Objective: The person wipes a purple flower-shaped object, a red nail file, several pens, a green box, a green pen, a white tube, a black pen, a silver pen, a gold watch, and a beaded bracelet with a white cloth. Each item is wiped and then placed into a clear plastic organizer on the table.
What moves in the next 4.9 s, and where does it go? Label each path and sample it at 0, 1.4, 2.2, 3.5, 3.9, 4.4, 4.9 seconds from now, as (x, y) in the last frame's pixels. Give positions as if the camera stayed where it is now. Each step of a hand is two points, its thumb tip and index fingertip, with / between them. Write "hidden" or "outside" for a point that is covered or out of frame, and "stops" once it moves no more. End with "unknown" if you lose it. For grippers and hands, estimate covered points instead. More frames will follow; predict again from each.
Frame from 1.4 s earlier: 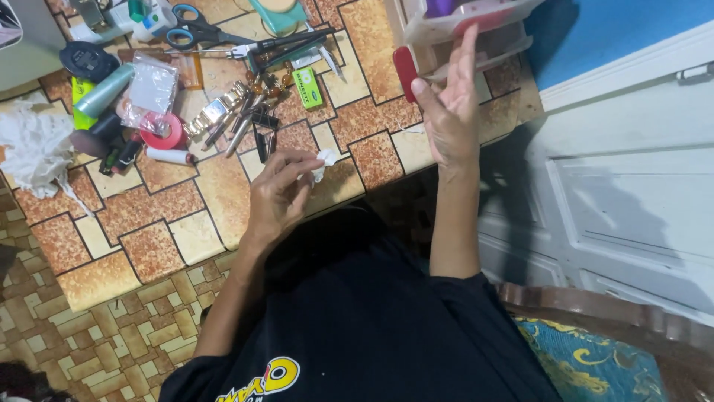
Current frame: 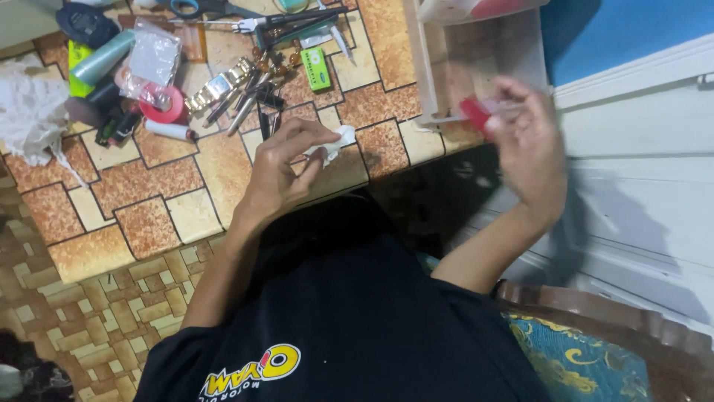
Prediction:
small white wiping cloth: (337, 142) (198, 153) (255, 134) (279, 163) (298, 170) (286, 166) (278, 151)
short brown cosmetic pencil: (276, 123) (268, 125) (289, 162) (314, 174) (318, 181) (338, 155) (315, 161)
left hand: (324, 150)/(341, 140) (194, 167)/(192, 152) (259, 149)/(258, 133) (271, 185)/(282, 171) (288, 190)/(302, 180) (278, 183)/(288, 172) (269, 173)/(284, 158)
right hand: (493, 120)/(504, 79) (263, 145)/(288, 138) (298, 171)/(298, 169) (319, 181)/(308, 178) (320, 182)/(309, 172) (333, 165)/(332, 157) (317, 180)/(319, 171)

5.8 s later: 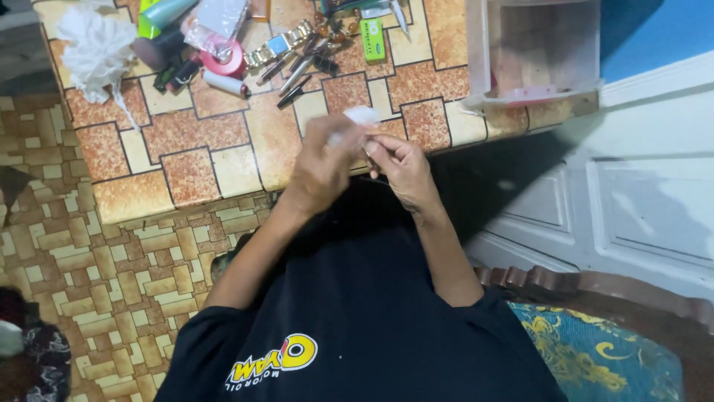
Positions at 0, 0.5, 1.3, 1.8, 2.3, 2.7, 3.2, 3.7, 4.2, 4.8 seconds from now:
small white wiping cloth: (358, 118) (320, 88) (311, 103) (302, 108) (338, 102) (316, 101) (339, 123) (332, 104) (367, 118) (332, 101)
short brown cosmetic pencil: (409, 111) (438, 100) (477, 78) (501, 65) stops
small green box: (373, 39) (373, 39) (373, 39) (379, 44) (355, 123) (355, 126) (364, 133) (356, 134) (376, 118) (362, 128)
left hand: (354, 139)/(365, 128) (303, 106)/(325, 88) (295, 121)/(307, 101) (286, 128)/(297, 103) (330, 124)/(342, 113) (299, 121)/(315, 105) (329, 136)/(346, 114) (317, 117)/(332, 102) (352, 140)/(367, 124) (327, 123)/(325, 99)
right hand: (370, 145)/(361, 140) (432, 111)/(434, 101) (503, 28)/(501, 33) (374, 59)/(392, 42) (348, 138)/(363, 110) (352, 144)/(362, 118) (365, 149)/(375, 121) (354, 151)/(373, 127) (379, 128)/(391, 118) (363, 145)/(380, 124)

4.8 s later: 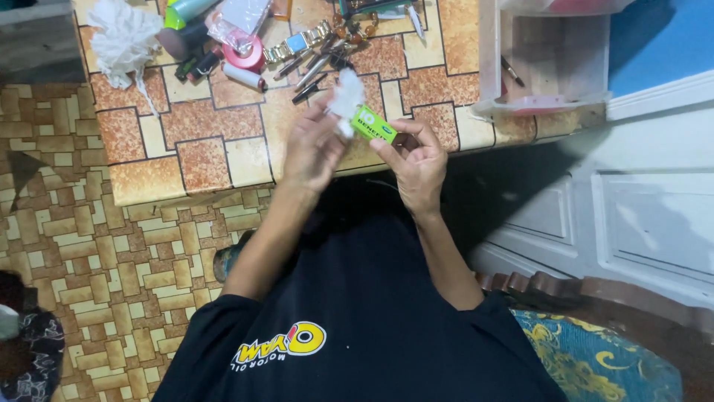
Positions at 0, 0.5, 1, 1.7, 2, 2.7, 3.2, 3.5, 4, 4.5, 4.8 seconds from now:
small white wiping cloth: (346, 97) (373, 107) (367, 108) (349, 112) (346, 115) (337, 108) (320, 102) (339, 86) (306, 74) (302, 80) (294, 82)
small green box: (374, 125) (378, 134) (520, 76) (517, 73) (507, 80) stops
green-handled razor: (377, 9) (377, 9) (377, 9) (377, 9) (377, 9) (377, 9) (372, 18) (344, 81) (346, 112) (358, 124) (367, 117)
left hand: (340, 118)/(339, 95) (350, 122)/(372, 112) (340, 120)/(363, 112) (329, 124)/(343, 111) (324, 126)/(341, 116) (316, 128)/(332, 107) (303, 123)/(313, 101) (329, 107)/(344, 95) (295, 90)/(309, 80) (293, 100)/(302, 81) (281, 102)/(299, 86)
right hand: (373, 142)/(391, 123) (370, 147)/(389, 129) (508, 89)/(543, 85) (518, 80)/(535, 67) (505, 86)/(513, 83) (406, 18)/(396, 2) (382, 29)/(388, 20) (347, 92)/(340, 89) (359, 131)/(355, 119) (375, 129)/(368, 118) (374, 135)/(374, 124)

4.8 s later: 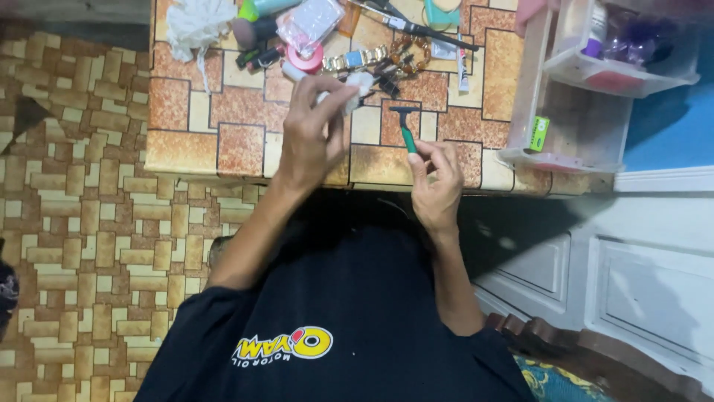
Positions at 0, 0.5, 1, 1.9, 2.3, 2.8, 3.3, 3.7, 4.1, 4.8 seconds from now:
small white wiping cloth: (357, 86) (406, 125) (388, 114) (429, 152) (413, 157) (414, 149) (405, 141) (396, 138) (406, 132) (396, 105)
green-handled razor: (407, 135) (406, 141) (406, 144) (437, 136) (565, 139) (550, 114) stops
small white tube: (462, 70) (462, 70) (462, 70) (462, 70) (462, 70) (462, 70) (462, 70) (464, 75) (445, 112) (402, 136)
left hand: (338, 102)/(362, 91) (385, 138)/(407, 133) (372, 122)/(389, 115) (404, 161)/(429, 156) (392, 164)/(416, 162) (389, 156)/(415, 149) (384, 153)/(405, 138) (375, 147)/(397, 135) (384, 147)/(405, 137) (383, 124)/(398, 114)
right hand: (413, 153)/(414, 143) (407, 151)/(404, 139) (412, 158)/(403, 138) (435, 150)/(438, 128) (570, 162)/(576, 146) (559, 126)/(557, 119) (556, 95)/(560, 86) (453, 80)/(472, 66) (450, 124)/(448, 113) (401, 155)/(405, 135)

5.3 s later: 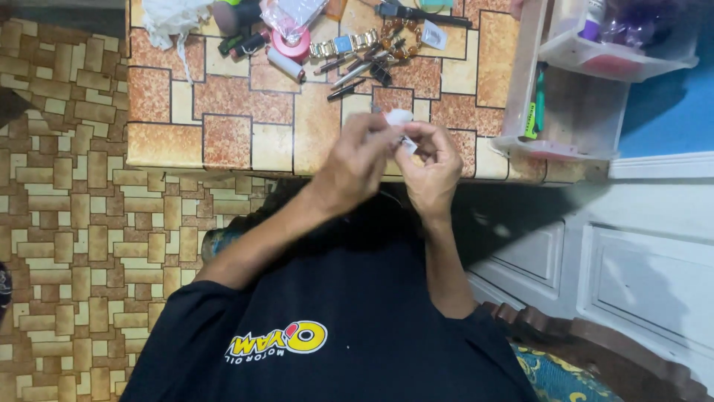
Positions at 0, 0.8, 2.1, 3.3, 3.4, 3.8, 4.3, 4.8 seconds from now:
small white wiping cloth: (397, 118) (400, 108) (291, 89) (363, 92) (384, 114) (398, 103) (416, 93) (383, 65)
short black pen: (343, 92) (343, 92) (336, 92) (379, 125) (395, 134) (411, 131) hidden hidden
left hand: (387, 141)/(403, 131) (379, 126)/(395, 119) (281, 102)/(287, 87) (342, 106)/(365, 96) (365, 129)/(387, 122) (379, 116)/(399, 111) (391, 102)/(418, 93) (359, 84)/(383, 61)
right hand: (397, 142)/(406, 127) (398, 123)/(406, 112) (343, 99)/(336, 83) (367, 126)/(379, 109) (375, 125)/(385, 112) (392, 126)/(414, 119) (541, 123)/(547, 130) (560, 84)/(565, 77)

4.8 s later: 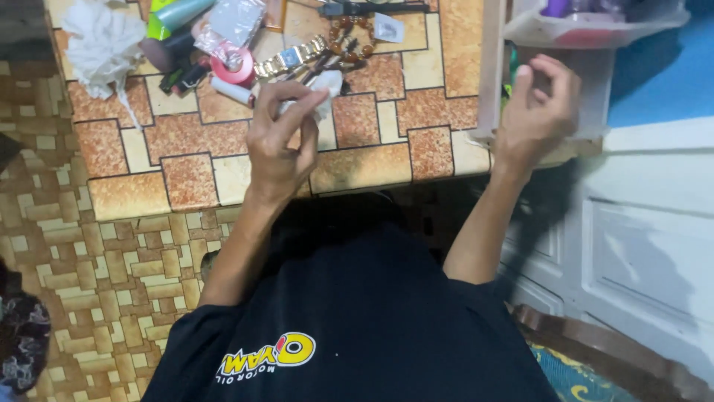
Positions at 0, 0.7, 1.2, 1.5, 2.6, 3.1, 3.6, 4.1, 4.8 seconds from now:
small white wiping cloth: (325, 87) (289, 84) (316, 92) (348, 110) (359, 110) (385, 131) (375, 127) (375, 140) (226, 141)
small black keychain: (340, 83) (345, 84) (357, 114) (346, 135) (377, 161) (478, 145) (523, 117) (510, 85) hidden
left hand: (305, 109)/(322, 87) (276, 108)/(285, 83) (306, 108)/(322, 97) (329, 119)/(346, 113) (335, 125)/(362, 113) (348, 136)/(369, 128) (383, 154)/(376, 145) (378, 154)/(379, 146) (225, 130)/(226, 113)
right hand: (530, 71)/(533, 63) (340, 85)/(347, 78) (353, 118)/(350, 102) (351, 132)/(349, 116) (376, 156)/(368, 151) (489, 140)/(488, 132) (528, 118)/(534, 108) (515, 80)/(519, 64) (340, 97)/(323, 88)

